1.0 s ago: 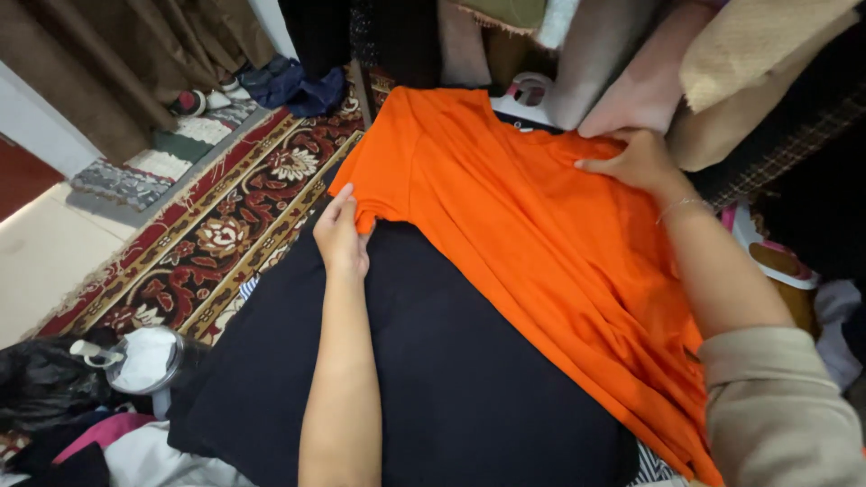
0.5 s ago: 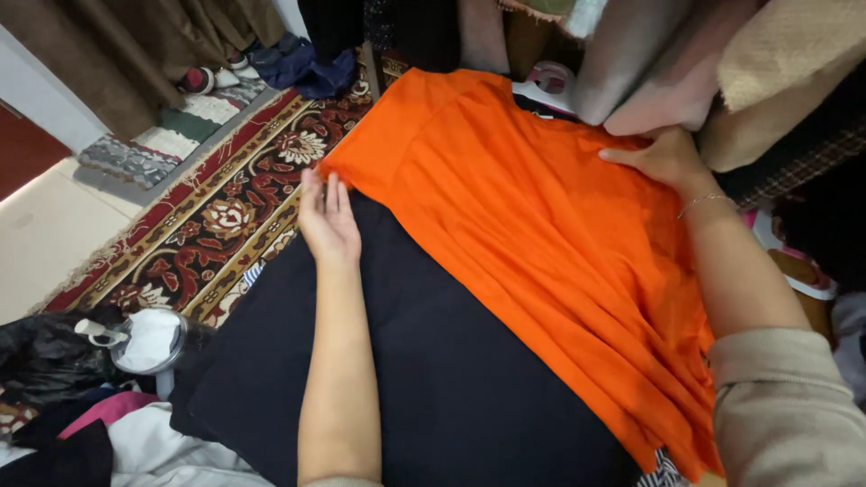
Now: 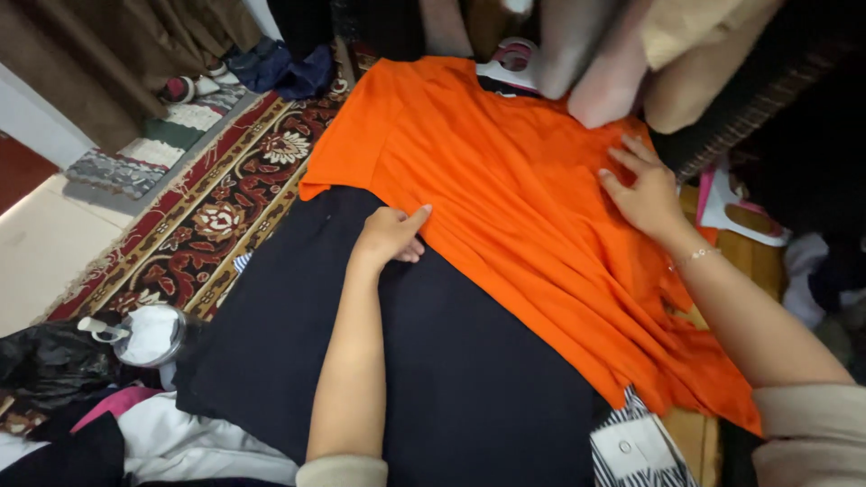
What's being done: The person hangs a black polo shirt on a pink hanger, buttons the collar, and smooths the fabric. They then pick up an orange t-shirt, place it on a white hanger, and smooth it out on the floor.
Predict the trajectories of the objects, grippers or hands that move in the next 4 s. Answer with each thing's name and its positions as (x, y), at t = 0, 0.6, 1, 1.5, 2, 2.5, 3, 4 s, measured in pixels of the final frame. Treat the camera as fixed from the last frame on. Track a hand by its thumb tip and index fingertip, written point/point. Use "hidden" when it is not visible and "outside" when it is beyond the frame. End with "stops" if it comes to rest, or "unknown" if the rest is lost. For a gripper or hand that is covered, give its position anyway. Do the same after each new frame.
orange t-shirt: (521, 203) (524, 216) (520, 223) (517, 246) (505, 244) (494, 241) (491, 256) (467, 301)
left hand: (428, 210)/(418, 232) (440, 239)/(438, 237) (369, 208)/(374, 208) (362, 303)/(367, 264) (325, 285)/(326, 271) (284, 281)/(294, 274) (248, 275)/(273, 268) (194, 278)/(197, 271)
right hand: (603, 175)/(611, 151) (587, 354)/(599, 350) (512, 349)/(518, 359) (383, 310)/(386, 326) (456, 383)/(428, 342) (559, 376)/(561, 356) (531, 430)/(506, 406) (481, 359)/(467, 346)

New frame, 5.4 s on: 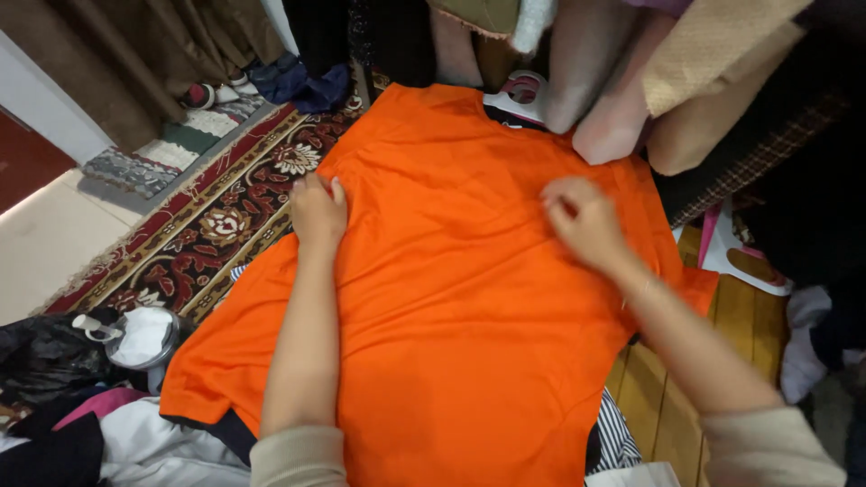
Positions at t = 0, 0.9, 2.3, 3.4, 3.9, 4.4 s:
orange t-shirt: (460, 291) (459, 285) (447, 285) (443, 327) (443, 339) (445, 320)
left hand: (336, 182)/(324, 189) (280, 175)/(277, 173) (299, 195)/(299, 204) (224, 325)/(226, 332) (186, 369)/(157, 390) (191, 339)/(184, 322)
right hand: (546, 201)/(543, 201) (541, 164)/(565, 139) (540, 159)/(574, 140) outside outside outside

